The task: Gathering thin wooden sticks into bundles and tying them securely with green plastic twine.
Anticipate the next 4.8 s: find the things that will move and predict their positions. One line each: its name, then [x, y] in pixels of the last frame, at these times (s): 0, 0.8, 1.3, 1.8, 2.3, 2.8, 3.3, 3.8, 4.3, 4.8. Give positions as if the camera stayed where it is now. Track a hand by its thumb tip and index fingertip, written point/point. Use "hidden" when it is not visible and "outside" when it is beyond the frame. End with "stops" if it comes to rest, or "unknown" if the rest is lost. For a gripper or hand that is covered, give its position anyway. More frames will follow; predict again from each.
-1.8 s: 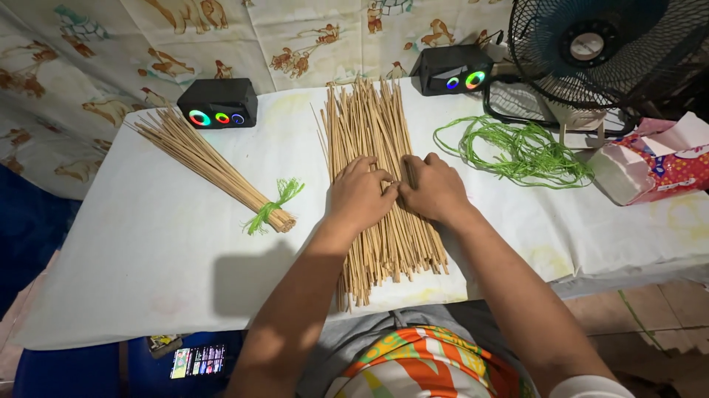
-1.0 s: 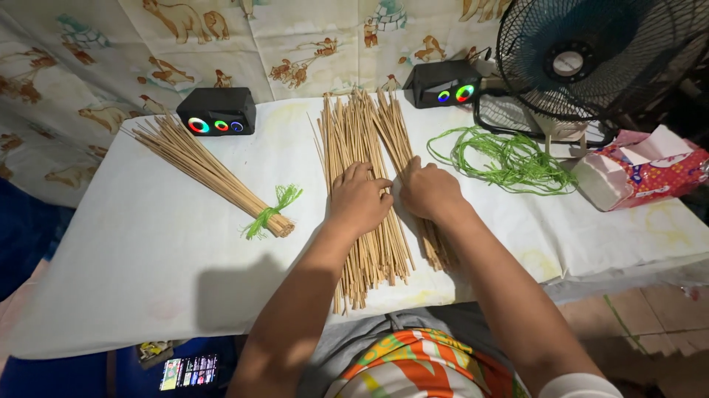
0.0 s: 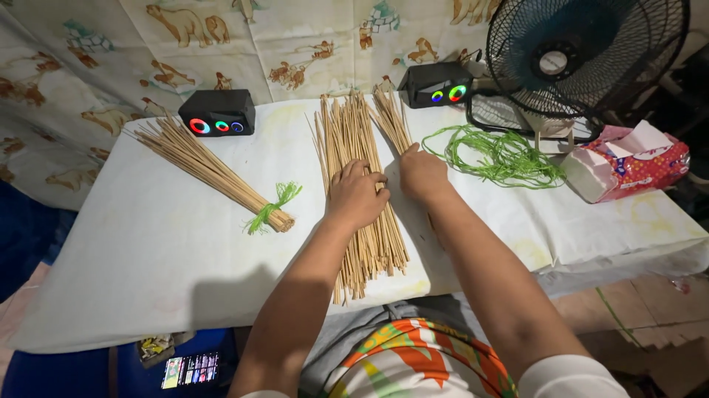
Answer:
large untied bunch of wooden sticks: [409, 164] [437, 107] [435, 102] [449, 94] [458, 86] [452, 81] [385, 78] [287, 91] [286, 101] [313, 109]
small bunch of thin wooden sticks: hidden hidden hidden hidden hidden hidden hidden hidden [402, 177] [417, 145]
left hand: [382, 192]/[383, 183] [397, 173]/[392, 144] [438, 173]/[442, 167] [447, 179]/[444, 166] [455, 173]/[440, 160] [445, 173]/[440, 178] [394, 137]/[410, 125] [312, 133]/[316, 137] [322, 141]/[330, 138] [353, 150]/[362, 149]
right hand: [415, 173]/[418, 149] [425, 132]/[425, 113] [407, 138]/[426, 92] [408, 130]/[417, 95] [403, 125]/[429, 103] [405, 132]/[411, 110] [450, 101]/[465, 70] [382, 210]/[372, 186] [404, 200]/[398, 196] [427, 184]/[420, 173]

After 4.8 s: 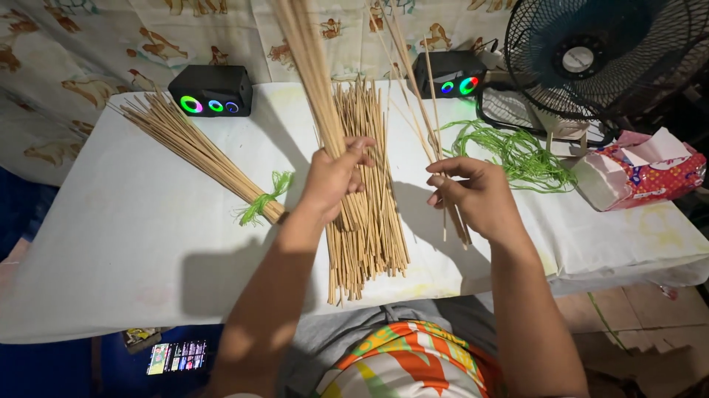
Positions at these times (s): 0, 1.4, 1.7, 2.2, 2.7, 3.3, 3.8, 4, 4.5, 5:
large untied bunch of wooden sticks: [318, 94] [243, 84] [284, 88] [260, 73] [285, 77] [284, 84] [286, 68] [264, 80] [286, 86] [296, 103]
small bunch of thin wooden sticks: hidden hidden hidden hidden hidden [390, 194] [401, 179] [427, 160] [429, 161] [437, 127]
left hand: [359, 141]/[368, 140] [329, 109]/[340, 102] [382, 135]/[390, 129] [328, 105]/[333, 100] [320, 127]/[325, 122] [327, 135]/[333, 127] [320, 134]/[327, 124] [320, 133]/[327, 120] [337, 141]/[343, 128] [359, 166]/[367, 153]
right hand: [437, 181]/[430, 169] [456, 156]/[428, 148] [461, 159]/[402, 154] [398, 181]/[396, 173] [373, 208]/[384, 192] [391, 205]/[386, 198] [402, 202]/[399, 193] [429, 199]/[426, 188] [437, 192]/[437, 183] [446, 179]/[451, 169]

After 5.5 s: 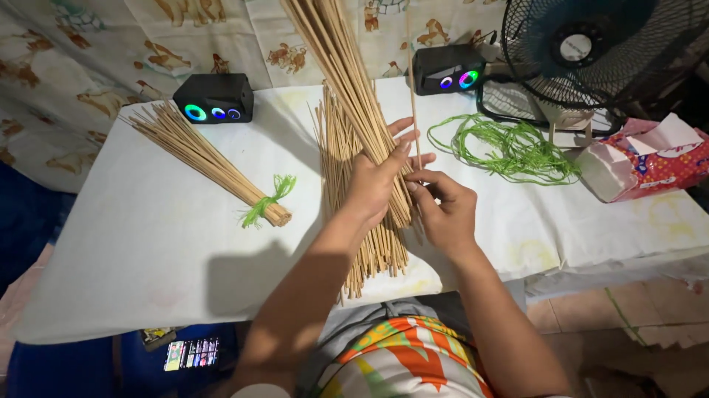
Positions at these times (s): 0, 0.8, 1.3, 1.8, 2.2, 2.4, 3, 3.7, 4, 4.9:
large untied bunch of wooden sticks: [354, 94] [322, 90] [411, 69] [452, 84] [446, 73] [356, 73] [287, 85] [290, 94] [323, 107] [294, 106]
long thin wooden stick: [401, 189] [401, 189] [401, 189] [401, 189] [401, 189] [401, 189] [397, 165] [405, 119] [368, 109] [362, 185]
short thin wooden stick: hidden [420, 161] [420, 161] [420, 161] [420, 161] [420, 161] [420, 161] [385, 148] [382, 150] [376, 154]
left hand: [407, 144]/[405, 119] [373, 124]/[383, 112] [422, 155]/[426, 150] [453, 184]/[435, 162] [439, 167]/[437, 165] [393, 125]/[403, 117] [315, 127]/[316, 129] [344, 141]/[354, 134] [372, 153]/[377, 149] [355, 151]/[364, 140]
right hand: [410, 187]/[410, 179] [412, 172]/[410, 161] [377, 98]/[401, 15] [392, 132]/[410, 121] [406, 124]/[424, 85] [455, 95]/[455, 70] [410, 185]/[404, 161] [405, 132]/[396, 125] [366, 136]/[362, 134] [381, 158]/[375, 155]

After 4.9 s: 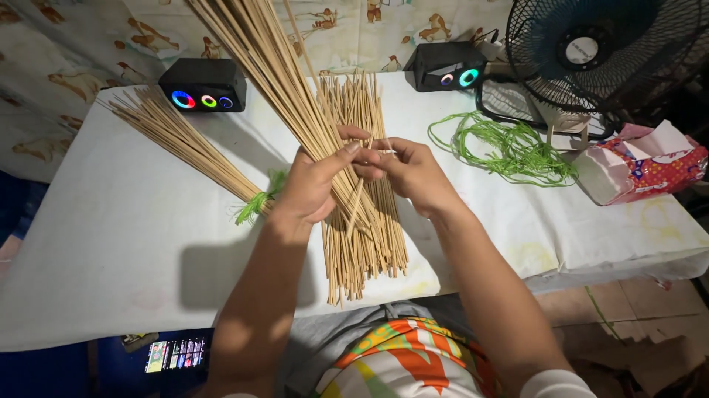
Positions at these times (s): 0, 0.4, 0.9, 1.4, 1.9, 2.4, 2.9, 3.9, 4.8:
large untied bunch of wooden sticks: [290, 94] [308, 105] [325, 98] [361, 87] [402, 63] [478, 76] [496, 81] [473, 77] [292, 75]
long thin wooden stick: [361, 182] [396, 104] [358, 109] hidden hidden hidden hidden hidden hidden
short thin wooden stick: [384, 151] [427, 126] [394, 98] [442, 125] hidden hidden hidden hidden hidden
left hand: [355, 146]/[365, 134] [364, 151]/[374, 140] [370, 155]/[377, 156] [400, 159]/[407, 150] [431, 162]/[433, 159] [460, 171]/[455, 170] [460, 177]/[452, 160] [456, 180]/[456, 186] [343, 124]/[352, 104]
right hand: [380, 154]/[374, 150] [390, 127]/[395, 112] [365, 131]/[371, 115] [427, 92]/[393, 69] [430, 127]/[477, 2] [421, 120]/[449, 102] [438, 126]/[449, 101] [413, 137]/[419, 121] [364, 173]/[359, 158]

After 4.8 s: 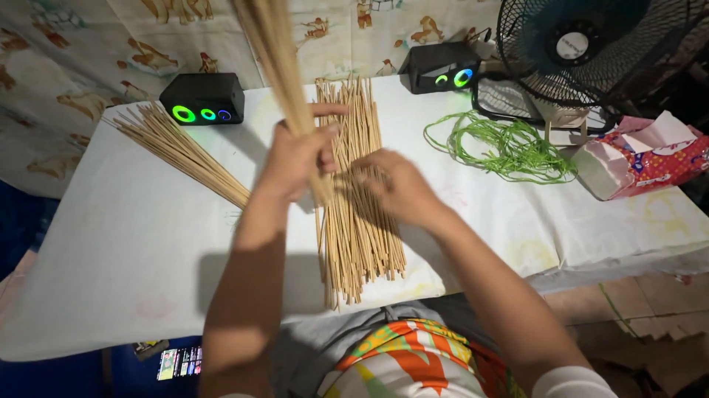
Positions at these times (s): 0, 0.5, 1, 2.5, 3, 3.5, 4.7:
large untied bunch of wooden sticks: [287, 83] [272, 97] [277, 92] [286, 85] [277, 87] [307, 94] [292, 86]
left hand: [338, 128]/[346, 109] [315, 139]/[323, 127] [317, 144]/[321, 137] [322, 139]/[326, 132] [317, 143]/[323, 134] [346, 149]/[352, 147] [326, 133]/[325, 122]
right hand: [361, 175]/[356, 160] [314, 237]/[328, 221] [331, 213]/[334, 196] [378, 185]/[381, 166] [386, 180]/[383, 164] [373, 162]/[374, 142] [380, 177]/[375, 158]

